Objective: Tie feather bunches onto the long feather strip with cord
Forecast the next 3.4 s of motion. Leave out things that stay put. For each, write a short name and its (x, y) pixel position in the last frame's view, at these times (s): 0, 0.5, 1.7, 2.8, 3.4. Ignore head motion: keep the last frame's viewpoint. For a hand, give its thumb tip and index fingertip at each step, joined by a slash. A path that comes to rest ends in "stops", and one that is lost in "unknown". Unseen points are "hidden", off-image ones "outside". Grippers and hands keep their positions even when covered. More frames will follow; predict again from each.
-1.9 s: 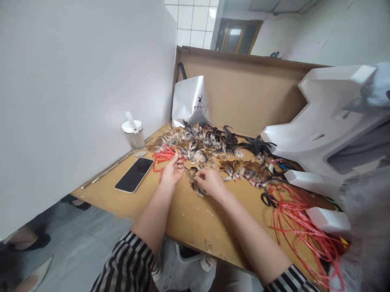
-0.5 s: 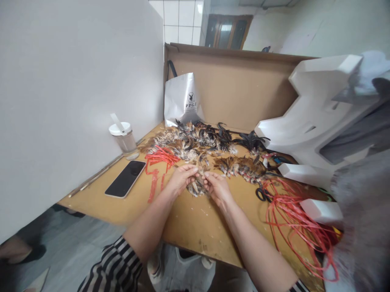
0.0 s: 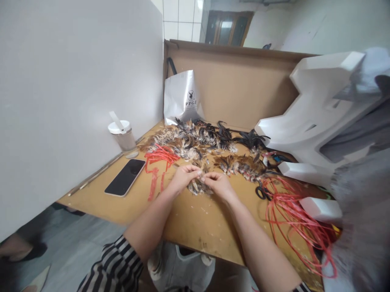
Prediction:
small brown and white feather bunch: (203, 168) (203, 167) (196, 161) (205, 172) (203, 167)
left hand: (203, 172)/(201, 173) (201, 173)/(202, 173) (194, 166)/(194, 165) (203, 178)/(205, 178) (202, 172)/(201, 172)
right hand: (201, 179)/(202, 180) (208, 171)/(209, 174) (195, 185)/(197, 189) (211, 169)/(213, 171) (207, 171)/(205, 173)

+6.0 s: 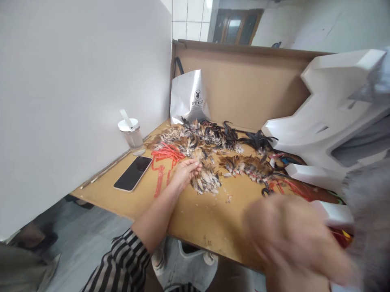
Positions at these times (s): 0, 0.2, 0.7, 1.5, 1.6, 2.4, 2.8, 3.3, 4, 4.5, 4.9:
small brown and white feather bunch: (200, 157) (200, 157) (200, 158) (200, 158) (200, 158) (207, 168) (211, 170) (212, 168) (212, 171) stops
left hand: (200, 164)/(198, 164) (199, 164)/(198, 163) (199, 165)/(199, 164) (200, 165)/(199, 164) (199, 164)/(198, 164) (204, 172)/(205, 170) (207, 173)/(208, 172) (209, 173)/(208, 172) (211, 178)/(210, 177) stops
right hand: (268, 271)/(260, 269) (204, 186)/(202, 190) (205, 189)/(204, 190) (205, 189)/(205, 192) (206, 187)/(206, 190) (211, 175)/(211, 177) (209, 175)/(209, 179) (214, 172)/(215, 175) stops

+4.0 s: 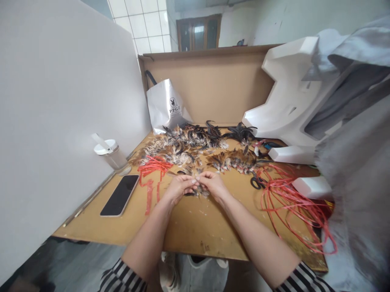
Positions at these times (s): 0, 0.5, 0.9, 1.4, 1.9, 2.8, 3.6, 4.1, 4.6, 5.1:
small brown and white feather bunch: (197, 174) (197, 175) (198, 174) (198, 173) (197, 173) (198, 173) (194, 172) (184, 164) (187, 167) (193, 174)
left hand: (196, 181)/(197, 181) (196, 181)/(197, 181) (197, 181)/(197, 182) (198, 181)/(199, 180) (198, 180)/(198, 180) (199, 180)/(199, 181) (195, 178)/(195, 177) (186, 172)/(186, 171) (189, 174)/(189, 174) (192, 179)/(193, 179)
right hand: (197, 177)/(199, 179) (197, 176)/(199, 177) (197, 176)/(199, 178) (197, 174)/(199, 177) (195, 176)/(198, 179) (197, 175)/(199, 179) (196, 179)/(197, 179) (201, 186)/(200, 188) (202, 187)/(200, 190) (201, 178)/(202, 181)

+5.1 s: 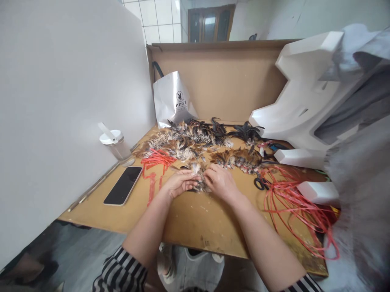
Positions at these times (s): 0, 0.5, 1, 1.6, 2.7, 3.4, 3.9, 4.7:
small brown and white feather bunch: (197, 170) (196, 166) (199, 169) (198, 168) (200, 170) (190, 161) stops
pale tan feather: hidden hidden hidden hidden hidden hidden (196, 178) (202, 172)
left hand: (196, 175)/(197, 175) (195, 173)/(197, 172) (199, 176)/(200, 176) (199, 175)/(201, 176) (202, 178)/(203, 179) (191, 167)/(191, 169) stops
right hand: (205, 175)/(206, 178) (203, 174)/(202, 176) (201, 173)/(201, 177) (201, 172)/(202, 174) (201, 172)/(203, 177) (199, 186)/(197, 189) (198, 186)/(197, 188) (203, 176)/(205, 173)

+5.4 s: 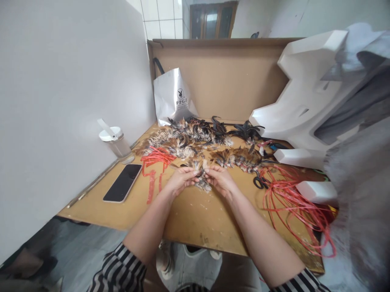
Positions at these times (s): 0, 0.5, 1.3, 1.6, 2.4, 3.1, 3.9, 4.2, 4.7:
pale tan feather: (205, 165) (213, 162) hidden hidden hidden hidden hidden hidden hidden
left hand: (198, 173)/(199, 173) (199, 174)/(197, 175) (200, 173)/(202, 174) (200, 172)/(200, 174) (200, 173)/(202, 174) (200, 172)/(199, 174) (203, 174)/(202, 176) (203, 175)/(203, 176) (193, 166)/(193, 167)
right hand: (204, 170)/(206, 170) (212, 166)/(213, 166) (202, 171)/(203, 171) (201, 171)/(201, 170) (204, 169)/(205, 169) (201, 170)/(202, 171) (201, 171)/(203, 172) stops

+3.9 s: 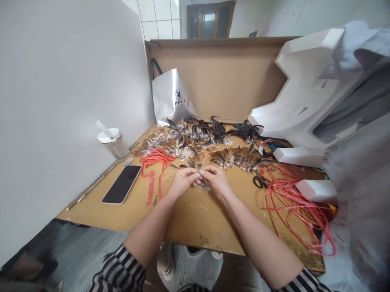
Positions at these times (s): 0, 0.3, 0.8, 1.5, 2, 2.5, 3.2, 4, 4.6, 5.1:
small brown and white feather bunch: (199, 166) (199, 167) (191, 162) (189, 160) (196, 167) (197, 168) (201, 172) (199, 169) stops
dark feather: hidden hidden hidden (201, 172) (209, 164) (201, 166) hidden hidden hidden hidden
left hand: (202, 175)/(201, 176) (202, 176)/(202, 176) (192, 166)/(192, 168) (190, 165)/(191, 167) (196, 171)/(197, 173) (199, 176)/(200, 174) (203, 181)/(201, 182) (200, 177)/(202, 178) (199, 176)/(201, 175) (198, 175)/(199, 173)
right hand: (200, 171)/(202, 172) (200, 172)/(202, 174) (202, 174)/(202, 174) (202, 175)/(202, 177) (207, 168)/(210, 170) (202, 173)/(202, 175) (201, 177)/(204, 178) (201, 170)/(202, 171) (202, 169)/(204, 172) (201, 170)/(201, 170)

